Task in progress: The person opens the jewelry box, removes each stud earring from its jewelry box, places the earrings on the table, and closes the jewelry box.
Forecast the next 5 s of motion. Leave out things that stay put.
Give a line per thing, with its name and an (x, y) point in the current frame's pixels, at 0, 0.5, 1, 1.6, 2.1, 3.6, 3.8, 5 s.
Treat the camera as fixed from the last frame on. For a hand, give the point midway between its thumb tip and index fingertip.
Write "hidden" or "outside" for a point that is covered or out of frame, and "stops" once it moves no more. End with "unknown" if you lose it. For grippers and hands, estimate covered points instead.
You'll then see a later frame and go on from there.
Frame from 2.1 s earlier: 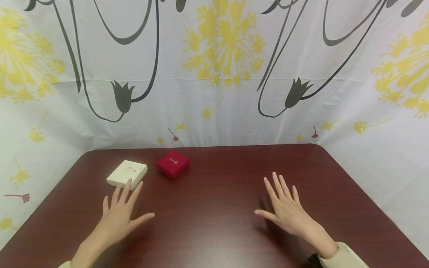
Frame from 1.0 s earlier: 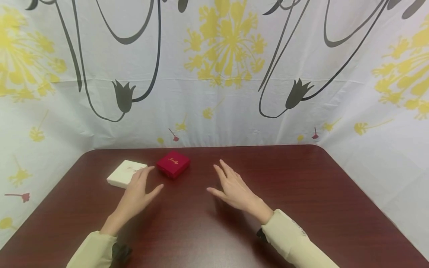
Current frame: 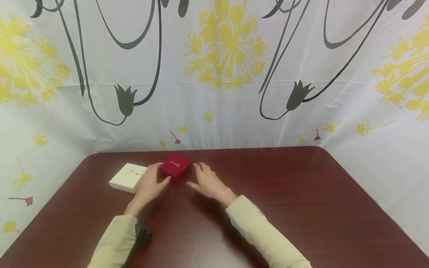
red jewelry box lid with gold lettering: (175, 165) (174, 165) (173, 164) (174, 165) (175, 166) (194, 182) (197, 184) (214, 197)
red jewelry box base with black lining: (176, 173) (176, 174) (173, 174) (173, 174) (174, 176) (193, 192) (197, 194) (214, 207)
left hand: (170, 171) (171, 170) (171, 169) (172, 170) (173, 174) (192, 184) (196, 187) (214, 199)
right hand: (195, 174) (189, 172) (185, 171) (183, 172) (184, 174) (203, 186) (206, 188) (223, 201)

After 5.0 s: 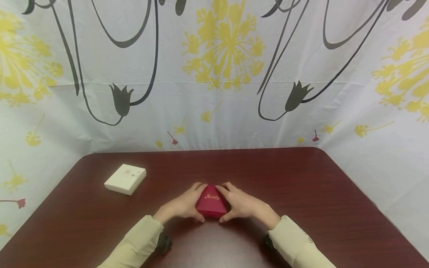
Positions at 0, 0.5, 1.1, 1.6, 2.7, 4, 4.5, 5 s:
red jewelry box lid with gold lettering: (212, 199) (216, 202) (218, 205) (220, 206) (218, 207) (214, 210) stops
red jewelry box base with black lining: (212, 210) (216, 213) (218, 217) (220, 217) (217, 217) (214, 219) stops
right hand: (221, 203) (226, 207) (230, 209) (232, 210) (222, 211) (218, 211) stops

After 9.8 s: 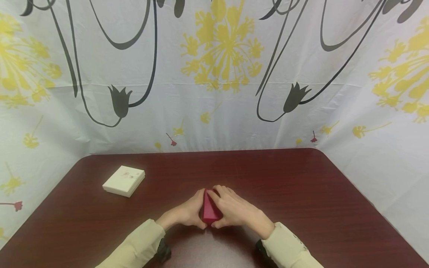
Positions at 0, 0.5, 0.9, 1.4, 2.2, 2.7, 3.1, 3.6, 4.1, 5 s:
red jewelry box lid with gold lettering: (212, 208) (217, 206) (217, 205) (217, 204) (224, 201) (233, 190) (241, 184) (243, 182) (243, 180) (238, 177)
red jewelry box base with black lining: (212, 220) (216, 220) (216, 221) (217, 221) (218, 218) (219, 210) stops
right hand: (214, 208) (223, 209) (224, 208) (224, 207) (230, 204) (241, 194) (248, 188) (251, 185) (250, 183) (246, 181)

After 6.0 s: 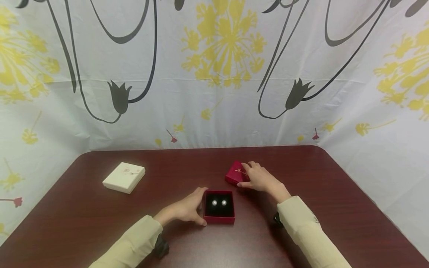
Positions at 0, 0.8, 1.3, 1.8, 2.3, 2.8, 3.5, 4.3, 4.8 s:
right hand: (244, 175) (240, 184) (233, 193) (229, 201) (227, 205) (227, 205) (227, 205) (229, 203) (232, 200)

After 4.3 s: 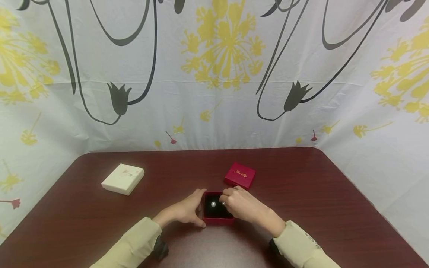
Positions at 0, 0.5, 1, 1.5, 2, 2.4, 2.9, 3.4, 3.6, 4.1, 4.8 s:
pearl stud earring: (224, 203) (227, 200) (234, 193) (244, 190) (250, 190) (256, 193) (258, 194) (258, 194) stops
right hand: (229, 204) (231, 201) (237, 195) (247, 193) (254, 192) (259, 194) (262, 195) (262, 196) (262, 196) (259, 195) (257, 195)

